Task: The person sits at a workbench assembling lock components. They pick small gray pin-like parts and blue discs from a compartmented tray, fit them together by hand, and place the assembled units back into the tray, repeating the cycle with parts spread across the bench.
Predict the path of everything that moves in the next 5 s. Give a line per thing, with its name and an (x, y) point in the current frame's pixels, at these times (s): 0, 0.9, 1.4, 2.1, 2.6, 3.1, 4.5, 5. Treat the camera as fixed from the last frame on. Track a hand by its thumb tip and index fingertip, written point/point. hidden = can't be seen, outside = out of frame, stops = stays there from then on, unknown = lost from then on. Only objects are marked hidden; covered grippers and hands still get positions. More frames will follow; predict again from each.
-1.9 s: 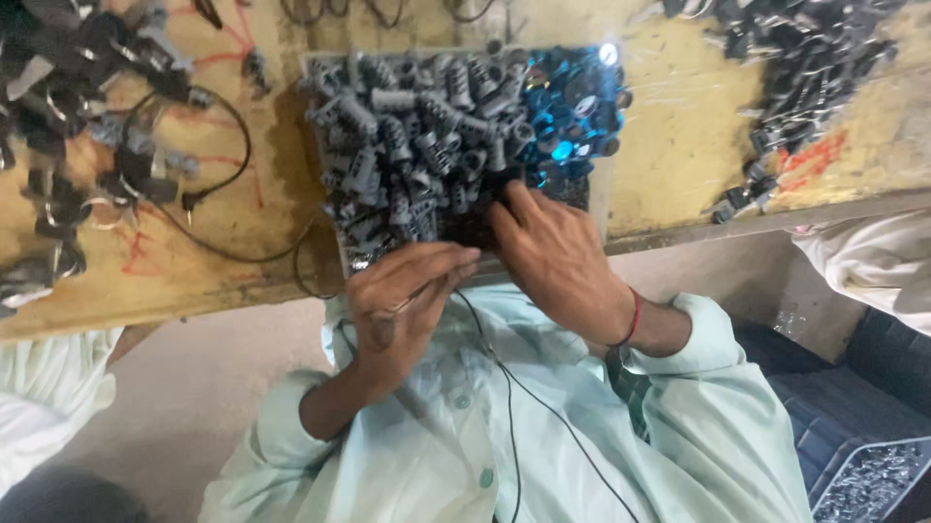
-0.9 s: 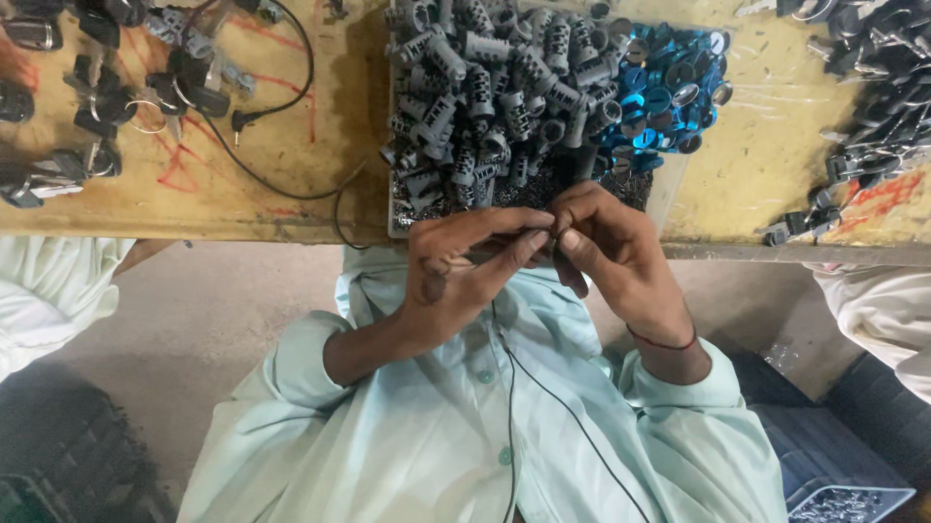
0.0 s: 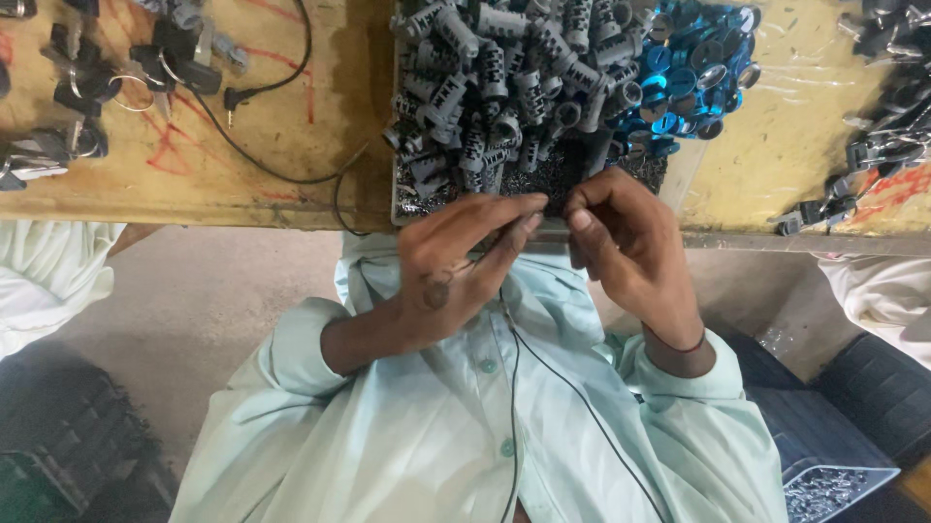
left hand: (531, 223)/(538, 198) (540, 244)/(550, 227) (538, 249)/(538, 241) (560, 257)/(560, 247) (555, 264)/(562, 251) (539, 286)/(543, 271) (545, 258)/(529, 253) (549, 270)/(547, 245)
right hand: (576, 217)/(575, 219) (561, 230)/(559, 199) (628, 214)/(639, 204) (591, 269)/(607, 258) (566, 270)/(585, 258) (559, 293)/(574, 278) (570, 242)/(568, 229) (567, 254)/(579, 229)

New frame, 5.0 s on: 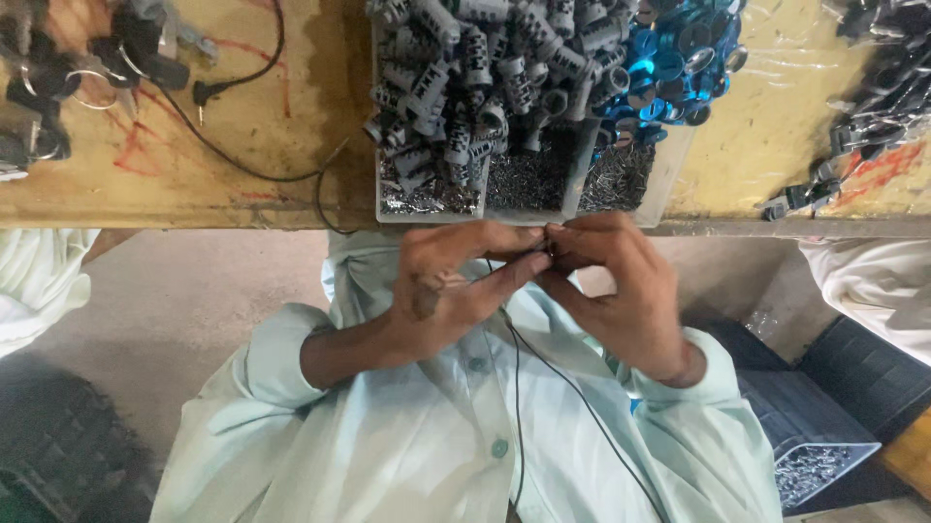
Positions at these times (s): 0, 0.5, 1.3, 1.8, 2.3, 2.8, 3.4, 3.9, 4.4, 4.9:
gray slotted lock cylinder: (548, 250) (551, 251) (554, 252) (543, 284) (537, 263) (539, 269) (544, 273) (552, 267) (547, 254) (558, 286)
blue lock cap: hidden hidden (567, 255) (554, 288) (553, 265) (555, 271) (560, 276) (565, 267) (573, 278) (581, 288)
black-headed keys on ring: hidden hidden hidden hidden hidden hidden hidden (834, 158) (691, 235) (592, 289)
left hand: (539, 262)/(536, 237) (549, 283)/(558, 268) (536, 268)/(541, 257) (536, 289)/(552, 264) (543, 279)/(561, 248) (546, 287)/(560, 256) (552, 295)/(569, 262) (558, 277)/(578, 246) (529, 261)/(549, 234) (557, 296)/(571, 268)
right hand: (557, 246)/(568, 220) (640, 177)/(650, 164) (584, 264)/(590, 249) (637, 244)/(630, 211) (828, 147)/(843, 128) (860, 162)/(867, 141) (729, 105)/(764, 58) (777, 151)/(791, 138) (590, 265)/(586, 213) (601, 298)/(608, 219)

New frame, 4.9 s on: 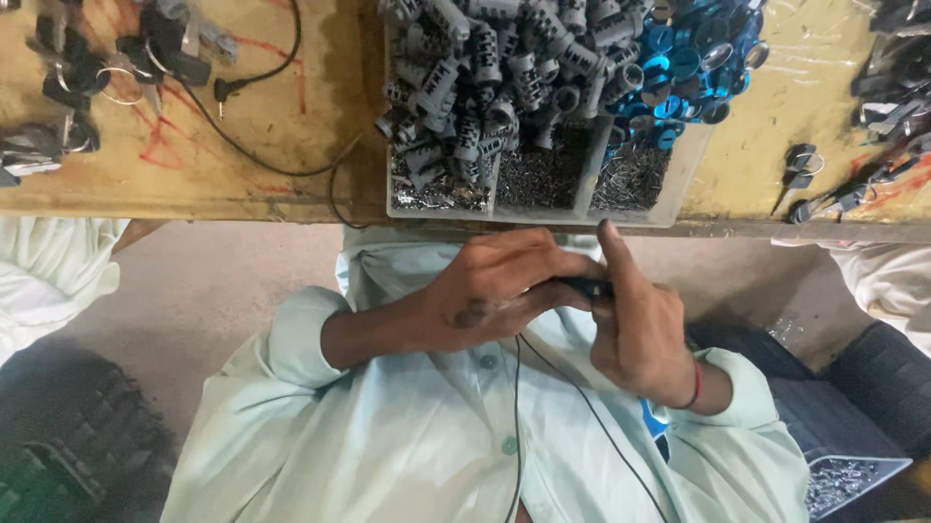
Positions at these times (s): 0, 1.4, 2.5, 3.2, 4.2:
gray slotted lock cylinder: (570, 286) (750, 126) stops
blue lock cap: (594, 289) (755, 138) stops
black-headed keys on ring: (605, 291) (749, 172) stops
left hand: (568, 297)/(584, 269) (551, 236)/(560, 214) (543, 284)/(553, 261) (542, 281)/(550, 267) (549, 266)/(557, 250)
right hand: (615, 300)/(623, 220) (578, 232)/(580, 219) (569, 268)/(582, 229) (565, 282)/(578, 252) (585, 261)/(586, 255)

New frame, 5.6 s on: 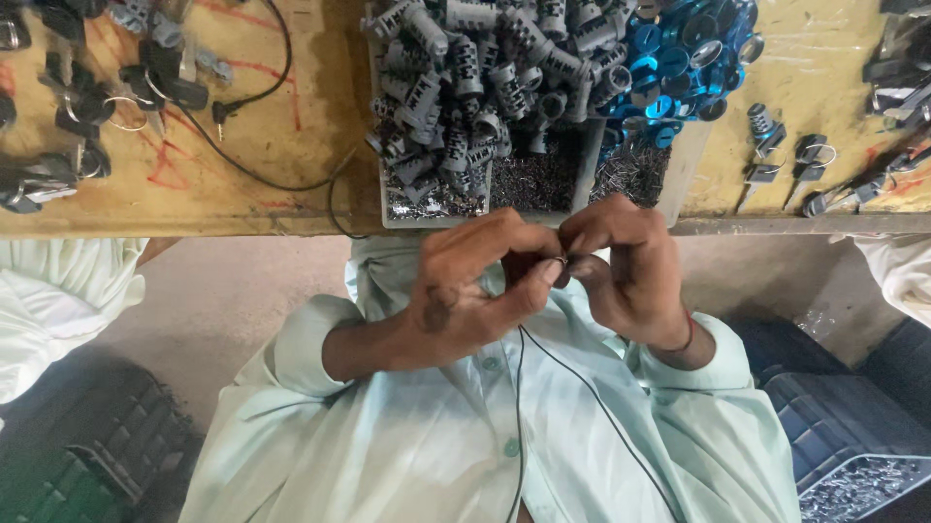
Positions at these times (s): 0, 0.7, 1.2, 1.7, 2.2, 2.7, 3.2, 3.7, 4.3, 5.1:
left hand: (552, 267)/(550, 254) (553, 268)/(553, 255) (553, 289)/(558, 274) (552, 284)/(548, 269) (554, 271)/(569, 247) (544, 271)/(545, 253) (557, 257)/(562, 243) (559, 266)/(567, 254) (557, 276)/(565, 259) (542, 263)/(547, 255)
right hand: (578, 253)/(592, 241) (583, 256)/(586, 251) (582, 266)/(589, 263) (576, 281)/(589, 261) (582, 265)/(586, 250) (572, 246)/(586, 216) (665, 195)/(668, 196) (578, 277)/(597, 266) (582, 286)/(591, 270) (572, 186)/(576, 167)

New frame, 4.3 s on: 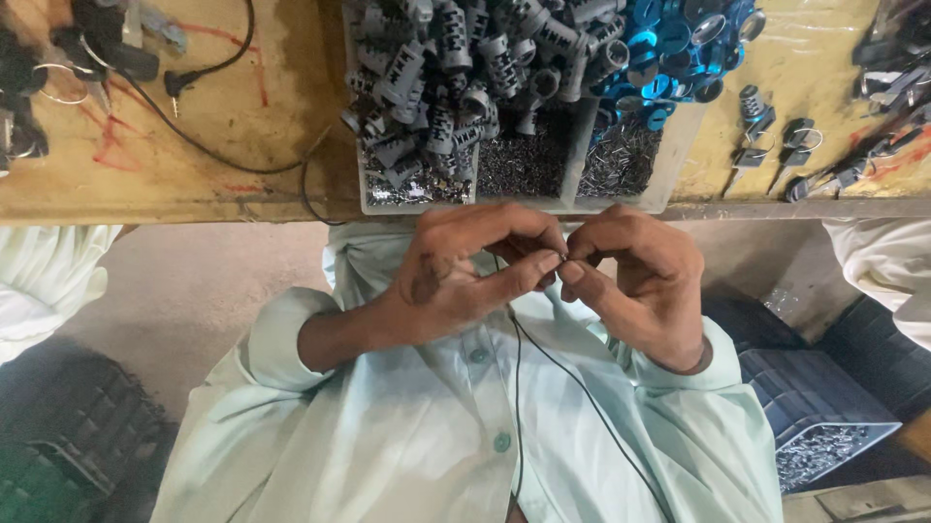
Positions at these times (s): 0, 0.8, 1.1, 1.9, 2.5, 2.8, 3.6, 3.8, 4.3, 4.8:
gray slotted lock cylinder: (751, 100) (751, 100) (751, 100) (751, 100) (751, 100) (751, 100) (751, 100) (751, 100) (583, 106) (537, 171)
blue lock cap: (756, 113) (756, 113) (756, 113) (756, 113) (756, 113) (756, 113) (756, 113) (756, 113) (584, 129) hidden
black-headed keys on ring: (751, 151) (751, 151) (751, 151) (751, 151) (751, 151) (751, 151) (751, 151) (751, 151) (589, 176) (565, 195)
gray slotted lock cylinder: hidden hidden hidden (554, 242) (559, 239) (562, 238) (542, 254) (529, 263) (552, 238) (524, 218)
blue lock cap: hidden hidden hidden hidden hidden (645, 168) (568, 240) (544, 262) (565, 237) (543, 217)
left hand: (544, 263)/(553, 244) (529, 249)/(533, 240) (542, 254)/(548, 238) (540, 254)/(527, 249) (539, 257)/(544, 233) (530, 266)/(563, 249) (547, 261)/(558, 226) (549, 266)/(553, 239) (554, 245)/(560, 212) (539, 245)/(543, 207)
right hand: (568, 272)/(578, 256) (559, 168)/(564, 148) (579, 209)/(579, 189) (559, 235)/(566, 226) (602, 176)/(616, 161) (642, 186)/(660, 176) (563, 247)/(568, 219) (719, 178)/(758, 159) (615, 204)/(662, 202) (544, 267)/(596, 216)

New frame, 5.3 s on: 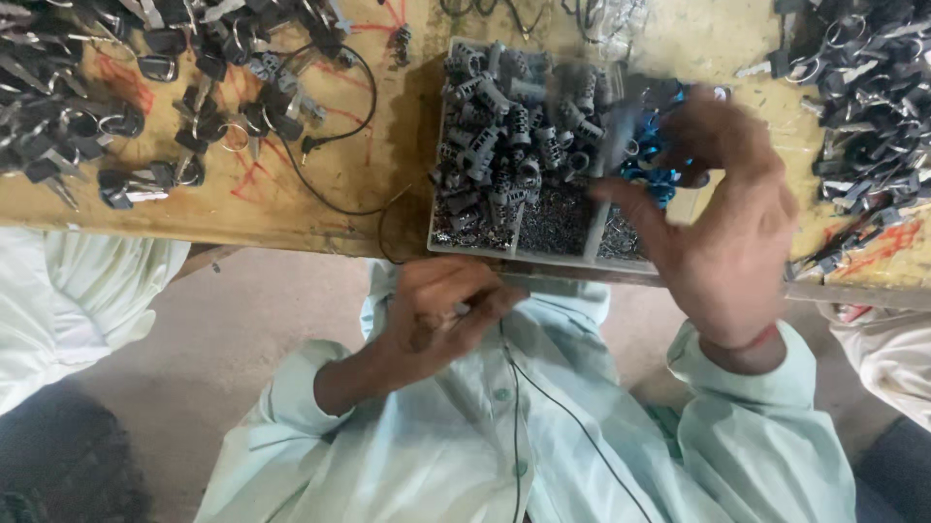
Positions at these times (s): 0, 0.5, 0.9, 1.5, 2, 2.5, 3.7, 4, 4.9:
left hand: (517, 297)/(499, 297) (443, 274)/(462, 255) (481, 264)/(479, 252) (475, 262)/(478, 244) (445, 275)/(458, 254) (473, 289)/(478, 266) (568, 300)/(588, 280) (561, 298)/(563, 282) (563, 285)/(572, 279)
right hand: (588, 280)/(621, 180) (567, 251)/(576, 235) (572, 256)/(575, 243) (572, 251)/(576, 242) (567, 263)/(571, 254) (564, 268)/(568, 260) (587, 301)/(583, 291) (577, 299)/(591, 276) (577, 292)/(590, 284)

